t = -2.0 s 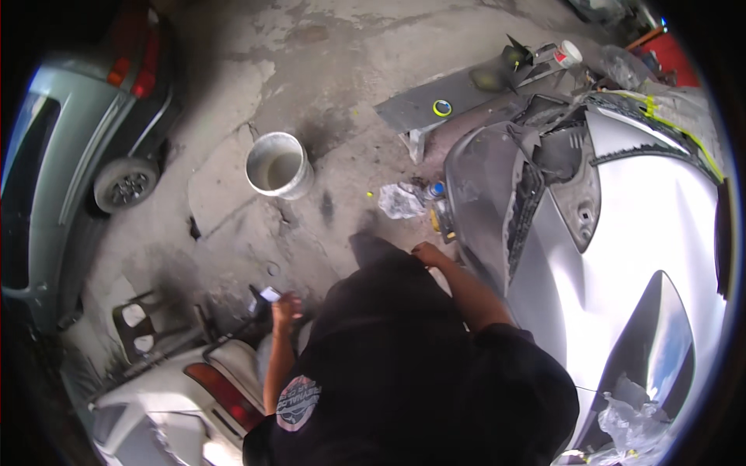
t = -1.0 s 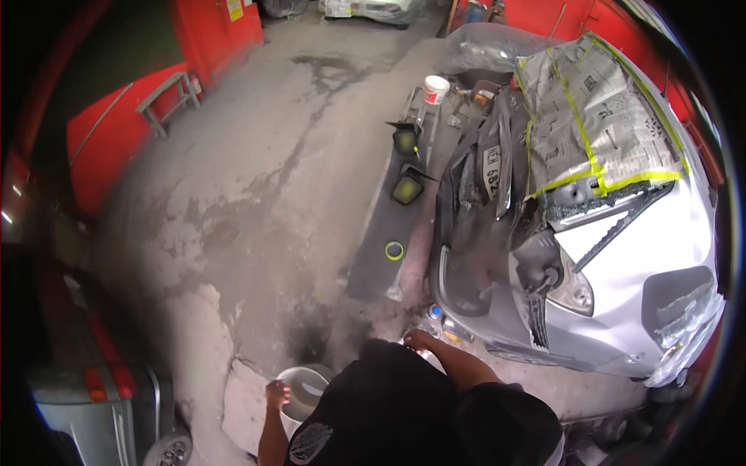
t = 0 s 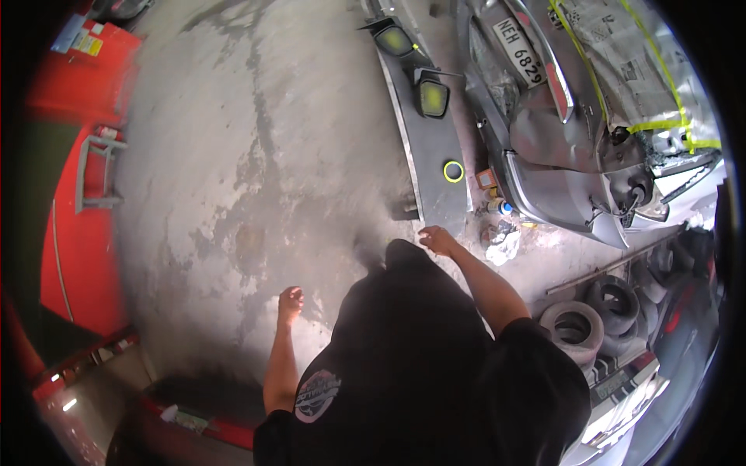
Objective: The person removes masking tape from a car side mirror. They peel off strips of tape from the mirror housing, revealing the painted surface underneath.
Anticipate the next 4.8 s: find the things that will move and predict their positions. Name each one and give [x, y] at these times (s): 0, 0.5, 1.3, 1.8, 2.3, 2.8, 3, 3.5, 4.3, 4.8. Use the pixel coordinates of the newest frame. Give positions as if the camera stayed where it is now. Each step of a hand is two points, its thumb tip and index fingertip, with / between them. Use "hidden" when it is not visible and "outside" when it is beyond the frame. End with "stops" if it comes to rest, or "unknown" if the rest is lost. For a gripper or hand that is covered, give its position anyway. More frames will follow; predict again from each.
black and maroon car side mirror with yellow masking: [432, 97] [432, 97] [426, 87] [420, 98] [421, 88] [481, 33] [492, 21] outside [462, 1] outside
left hand: [302, 289]/[303, 286] [321, 175]/[320, 174] [438, 47]/[440, 45] [439, 53]/[436, 52] [434, 38]/[430, 38] outside outside outside outside outside
right hand: [422, 242]/[420, 235] [426, 171]/[426, 173] [446, 90]/[438, 101] [442, 92]/[435, 101] [450, 76]/[446, 82] outside outside outside outside outside

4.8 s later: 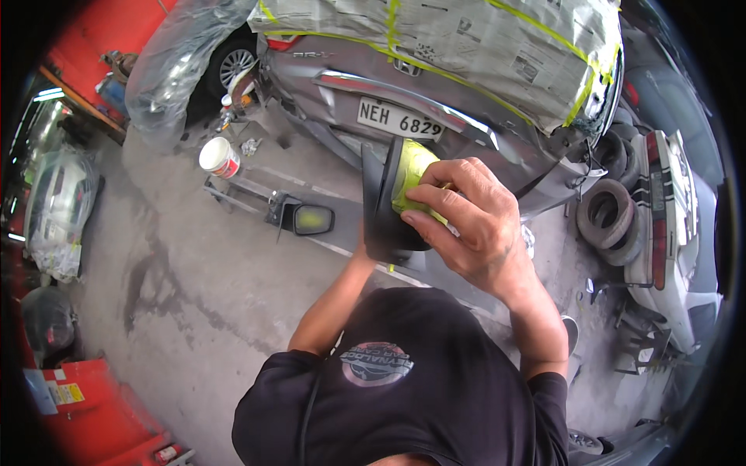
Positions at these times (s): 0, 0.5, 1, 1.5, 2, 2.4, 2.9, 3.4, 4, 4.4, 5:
black and maroon car side mirror with yellow masking: [396, 198] [390, 185] [382, 185] [383, 197] [391, 201] [364, 201] [354, 210] [341, 204] [334, 186] [340, 172] [347, 166]
left hand: [420, 213]/[419, 187] [386, 204]/[381, 188] [369, 203]/[369, 191] [380, 217]/[375, 200] [390, 220]/[390, 200] [394, 211]/[393, 182] [401, 214]/[399, 187] [406, 218]/[405, 190] [410, 205]/[407, 179] [416, 202]/[414, 176] [421, 198]/[419, 171]
right hand: [421, 215]/[423, 196] [414, 202]/[411, 187] [410, 209]/[408, 202] [411, 207]/[409, 198] [421, 207]/[417, 192] [426, 203]/[424, 189] [416, 207]/[414, 192] [411, 217]/[408, 203] [434, 233]/[436, 221] [434, 223]/[441, 210] [450, 214]/[458, 204]

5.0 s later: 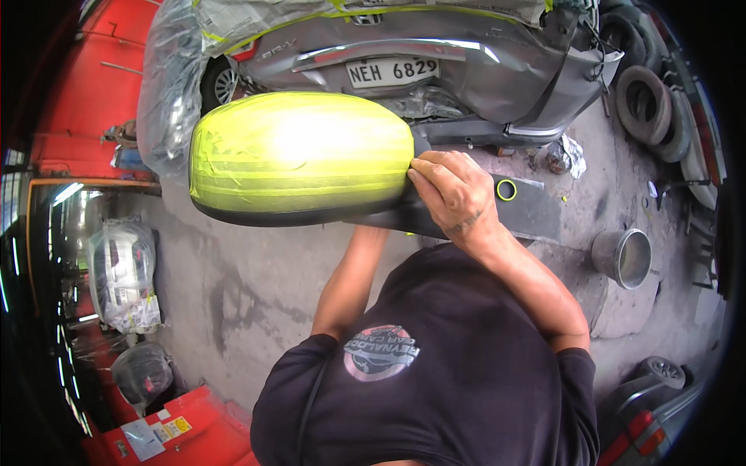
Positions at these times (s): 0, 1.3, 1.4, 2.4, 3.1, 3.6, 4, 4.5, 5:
black and maroon car side mirror with yellow masking: [310, 161] [322, 162] [322, 159] [322, 134] [352, 171] [366, 160] [413, 139] [432, 151] [350, 130]
yellow masking tape strips: hidden [430, 152] [431, 152] [399, 130] [349, 128] [467, 116] outside hidden [501, 171]
left hand: [400, 160]/[389, 132] [416, 167]/[409, 136] [417, 168]/[410, 136] [423, 164]/[420, 128] [427, 192]/[424, 152] [436, 193]/[434, 153] [459, 177]/[462, 137] [471, 186]/[482, 148] [443, 178]/[440, 147]
right hand: [419, 177]/[420, 164] [453, 150]/[457, 142] [454, 148]/[457, 137] [429, 139]/[422, 127] [376, 81]/[364, 84] [564, 24]/[501, 4] unknown

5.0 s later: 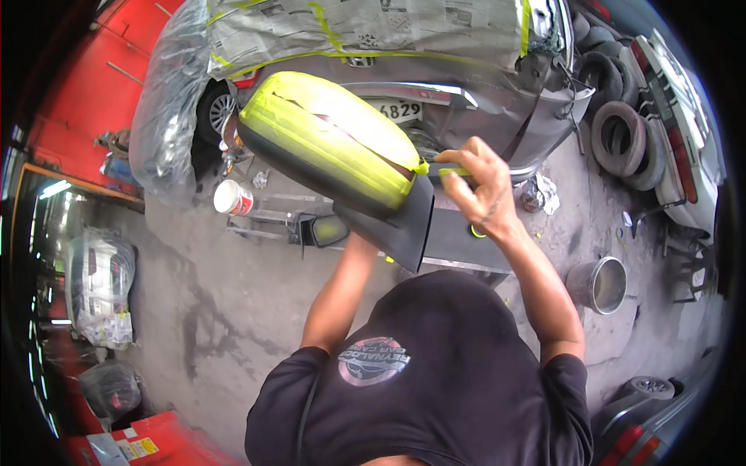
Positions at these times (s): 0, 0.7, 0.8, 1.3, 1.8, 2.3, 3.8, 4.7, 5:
yellow masking tape strips: [452, 172] [425, 175] [429, 171] [425, 146] [450, 138] [475, 148] [409, 161] [354, 6] hidden
right hand: [452, 177]/[446, 159] [425, 177]/[424, 169] [430, 175]/[430, 167] [443, 150]/[451, 143] [472, 132]/[459, 115] [479, 157]/[461, 120] [434, 134]/[429, 122] outside unknown

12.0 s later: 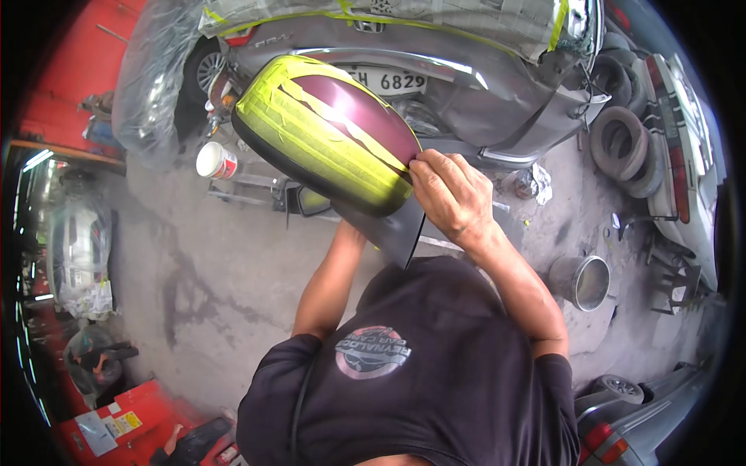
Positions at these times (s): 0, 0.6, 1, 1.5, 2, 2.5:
black and maroon car side mirror with yellow masking: [331, 140] [340, 128] [343, 123] [352, 128] stops
left hand: [358, 160]/[370, 135] [376, 162]/[394, 139] [400, 175]/[407, 148] [408, 180]/[413, 154] [405, 180]/[409, 156] [413, 187]/[415, 162]
right hand: [422, 177]/[421, 163] [432, 170]/[428, 156] [434, 163]/[431, 152] [452, 150]/[453, 146] [430, 171]/[431, 162] [443, 157]/[446, 153]

